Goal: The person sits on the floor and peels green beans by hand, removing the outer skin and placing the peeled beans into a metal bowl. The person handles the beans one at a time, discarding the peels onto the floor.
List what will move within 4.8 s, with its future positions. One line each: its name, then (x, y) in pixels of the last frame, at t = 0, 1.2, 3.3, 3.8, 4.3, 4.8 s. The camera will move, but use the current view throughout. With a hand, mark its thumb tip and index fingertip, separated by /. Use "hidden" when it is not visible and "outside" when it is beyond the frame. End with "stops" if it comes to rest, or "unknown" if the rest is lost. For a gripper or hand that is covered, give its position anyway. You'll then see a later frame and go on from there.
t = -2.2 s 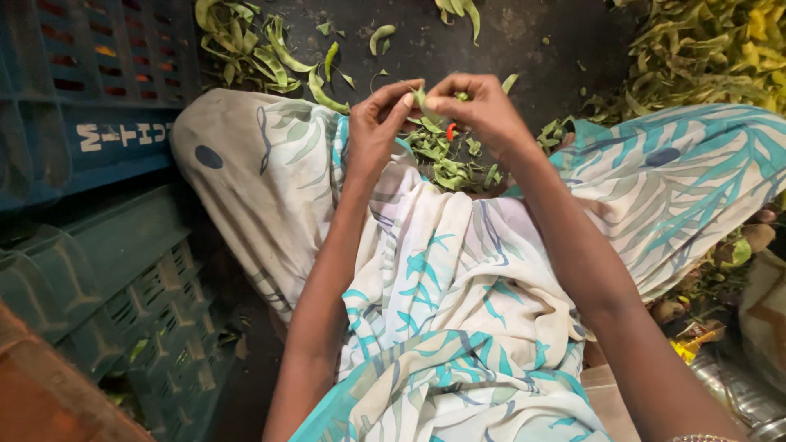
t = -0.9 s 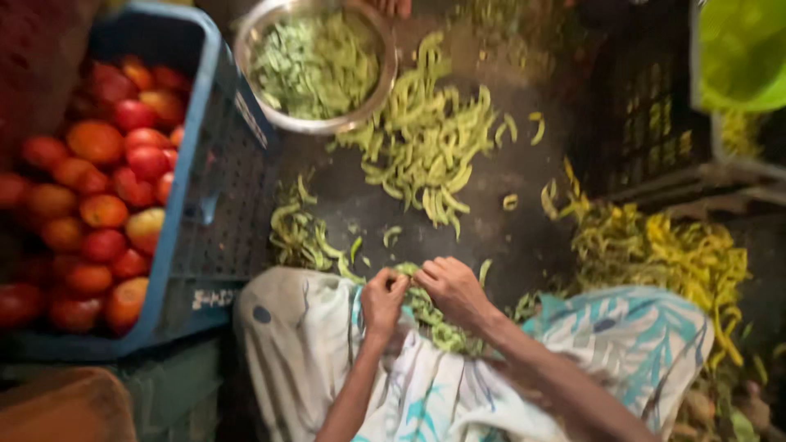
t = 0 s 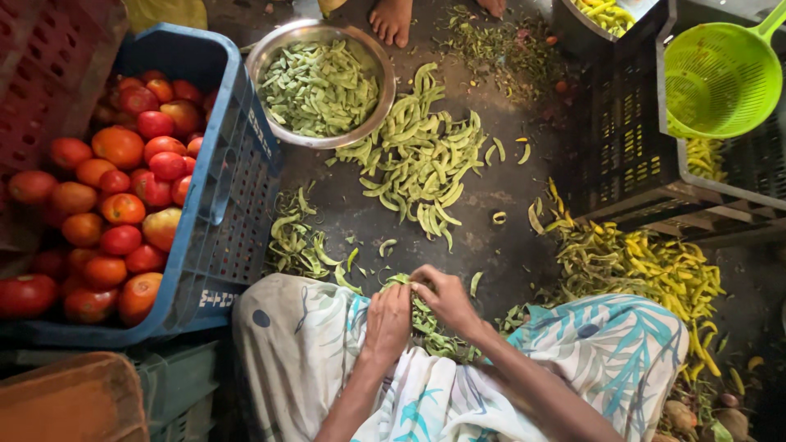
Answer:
heap of green bean peels: (435, 331) (435, 331) (310, 232) (305, 244) stops
handful of flat green beans: (427, 206) (427, 206) (427, 206) (424, 199) (450, 238) (440, 246)
left hand: (403, 299)/(407, 286) (408, 291)/(410, 272) (327, 243)/(325, 234) (388, 211)/(391, 184) (428, 251)/(427, 235) (418, 279)/(423, 276)
right hand: (415, 288)/(414, 282) (414, 294)/(413, 288) (408, 276)/(402, 253) (439, 238)/(444, 200) (461, 256)/(462, 229) (436, 285)/(426, 269)

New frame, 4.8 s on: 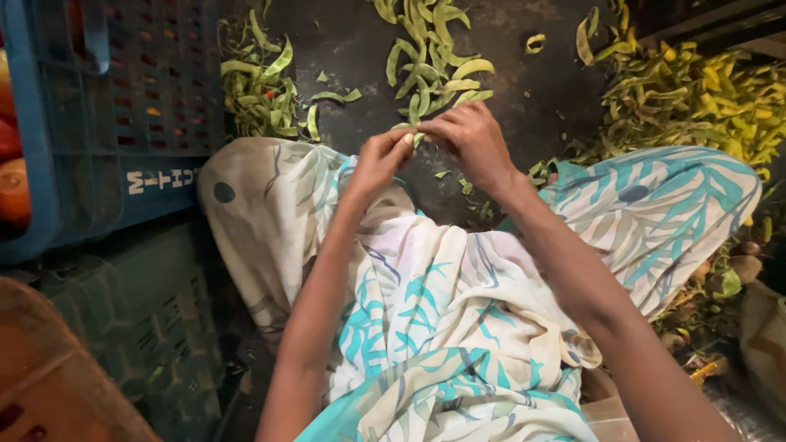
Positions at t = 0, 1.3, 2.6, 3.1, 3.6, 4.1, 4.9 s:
green bean pod: (416, 135) (401, 130) (417, 150) (419, 144) (419, 156) (419, 125) (432, 159)
left hand: (412, 137)/(419, 133) (386, 125)/(389, 116) (407, 147)/(411, 146) (410, 145)/(417, 124) (417, 159)/(416, 162) (410, 125)/(421, 143) (428, 160)/(433, 177)
right hand: (435, 145)/(422, 124) (412, 136)/(425, 129) (441, 145)/(438, 147) (428, 136)/(424, 137) (431, 160)/(426, 155) (431, 121)/(423, 133) (441, 157)/(433, 141)

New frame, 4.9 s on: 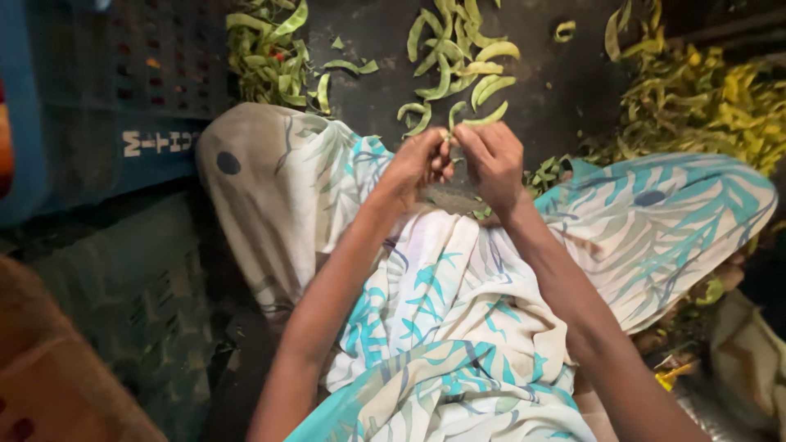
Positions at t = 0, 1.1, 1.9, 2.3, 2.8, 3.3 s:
green bean pod: hidden (406, 81) (442, 112) (432, 121) (450, 116) (437, 116)
left hand: (442, 141)/(446, 159) (407, 90)/(401, 84) (437, 114)/(433, 108) (431, 121)/(425, 121) (422, 109)/(424, 110) (431, 114)/(434, 111)
right hand: (463, 140)/(458, 123) outside (449, 112)/(446, 99) (439, 127)/(436, 101) (450, 116)/(446, 102) (442, 124)/(444, 107)

